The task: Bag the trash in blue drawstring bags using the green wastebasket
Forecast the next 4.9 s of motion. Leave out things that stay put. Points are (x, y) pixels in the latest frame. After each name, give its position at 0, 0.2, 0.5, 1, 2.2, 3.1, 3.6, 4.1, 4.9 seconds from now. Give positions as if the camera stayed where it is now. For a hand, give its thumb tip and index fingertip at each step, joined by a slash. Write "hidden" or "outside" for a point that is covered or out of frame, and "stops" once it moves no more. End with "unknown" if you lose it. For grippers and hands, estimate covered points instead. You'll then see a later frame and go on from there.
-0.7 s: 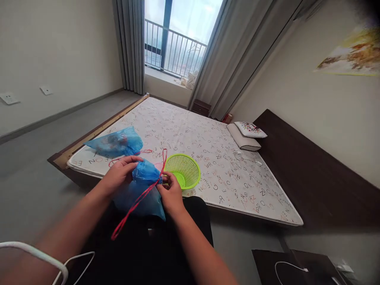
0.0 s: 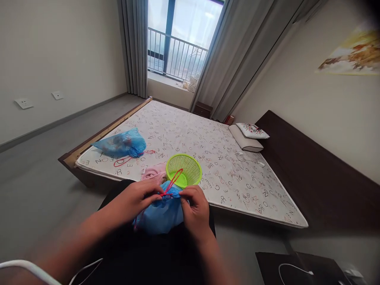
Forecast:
blue drawstring bag: (161, 210) (161, 208) (161, 208) (167, 209) (165, 206) (165, 205) (161, 202) (164, 202) (162, 205)
left hand: (161, 196)/(164, 196) (156, 191)/(158, 194) (159, 192)/(159, 197) (163, 206)/(168, 196) (158, 213)/(166, 201) (141, 173)/(138, 180) (123, 166)/(117, 161) (137, 191)/(131, 195) (144, 230)/(155, 229)
right hand: (182, 196)/(179, 195) (182, 197)/(178, 196) (170, 200)/(169, 196) (177, 203)/(178, 204) (176, 207)/(175, 206) (180, 202)/(179, 204) (189, 196)/(187, 197) (192, 201)/(187, 195) (182, 198)/(176, 191)

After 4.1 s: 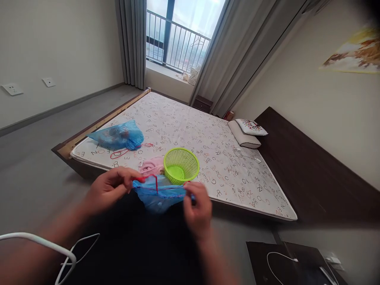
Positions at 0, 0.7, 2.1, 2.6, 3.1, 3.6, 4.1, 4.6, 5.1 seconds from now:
blue drawstring bag: (160, 194) (157, 197) (125, 208) (149, 180) (159, 176) (154, 170) (154, 151) stops
blue drawstring bag: (118, 136) (118, 136) (118, 136) (118, 136) (118, 136) (118, 136) (118, 136) (127, 133) (135, 130)
round white-and-orange trash bundle: hidden hidden hidden hidden (162, 140) (167, 129) stops
left hand: (132, 183)/(126, 187) (139, 222)/(150, 221) unknown
right hand: (188, 194)/(183, 187) (179, 190)/(173, 183) (165, 196)/(166, 196) (169, 195)/(170, 198) (170, 193)/(169, 194) (157, 201)/(156, 200) (161, 196)/(164, 181) (162, 191)/(160, 186) (158, 181)/(154, 181)

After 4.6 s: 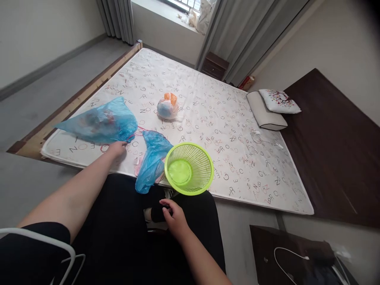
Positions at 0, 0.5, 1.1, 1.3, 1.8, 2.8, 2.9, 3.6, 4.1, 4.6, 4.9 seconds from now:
blue drawstring bag: (96, 138) (94, 150) hidden hidden hidden hidden hidden hidden hidden hidden hidden
right hand: (164, 210)/(160, 202) (156, 208)/(151, 206) (119, 221)/(109, 216) (111, 243)/(96, 236) (122, 242)/(106, 241) (109, 256)/(103, 252) (106, 263)/(99, 258) (118, 249)/(111, 253) (110, 258)/(107, 258) (123, 243)/(120, 243) (129, 241)/(125, 240)

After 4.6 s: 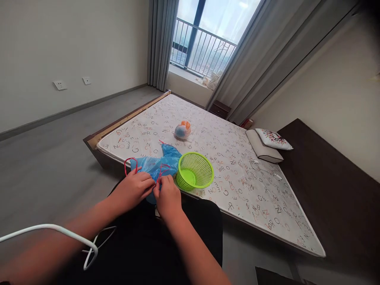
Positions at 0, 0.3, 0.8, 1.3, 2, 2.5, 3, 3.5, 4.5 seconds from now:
left hand: (153, 186)/(154, 188) (156, 185)/(156, 186) (157, 183)/(159, 183) (154, 179)/(153, 182) (154, 181)/(154, 180) (154, 180)/(153, 183) (150, 180)/(152, 180) (151, 178)/(150, 180) (153, 179)/(152, 182)

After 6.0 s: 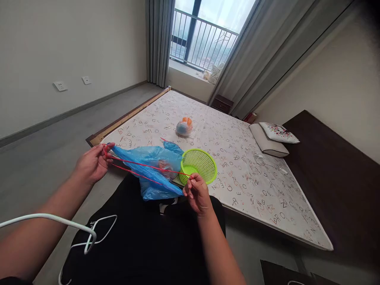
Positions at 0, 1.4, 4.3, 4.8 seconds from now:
blue drawstring bag: (151, 170) (162, 217) (161, 128) (162, 119)
loose white-and-orange trash bundle: (167, 169) hidden hidden (170, 151)
right hand: (191, 180)/(191, 179) (187, 192)/(183, 195) (186, 188)/(185, 187) (187, 188)/(186, 187)

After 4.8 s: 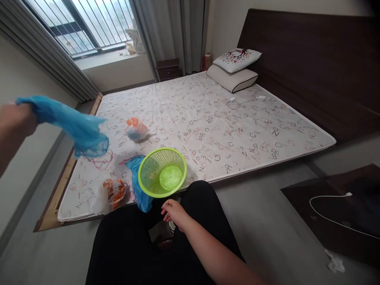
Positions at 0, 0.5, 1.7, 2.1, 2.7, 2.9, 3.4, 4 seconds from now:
blue drawstring bag: (95, 150) (87, 139) (128, 175) stops
loose white-and-orange trash bundle: (112, 194) (112, 194) hidden hidden (102, 151) stops
right hand: (165, 207)/(163, 208) (166, 206)/(164, 208) (168, 206)/(168, 206) (167, 206)/(168, 207) (166, 207)/(167, 208) (166, 209)/(168, 210) (174, 207)/(176, 202) (202, 191)/(196, 187)

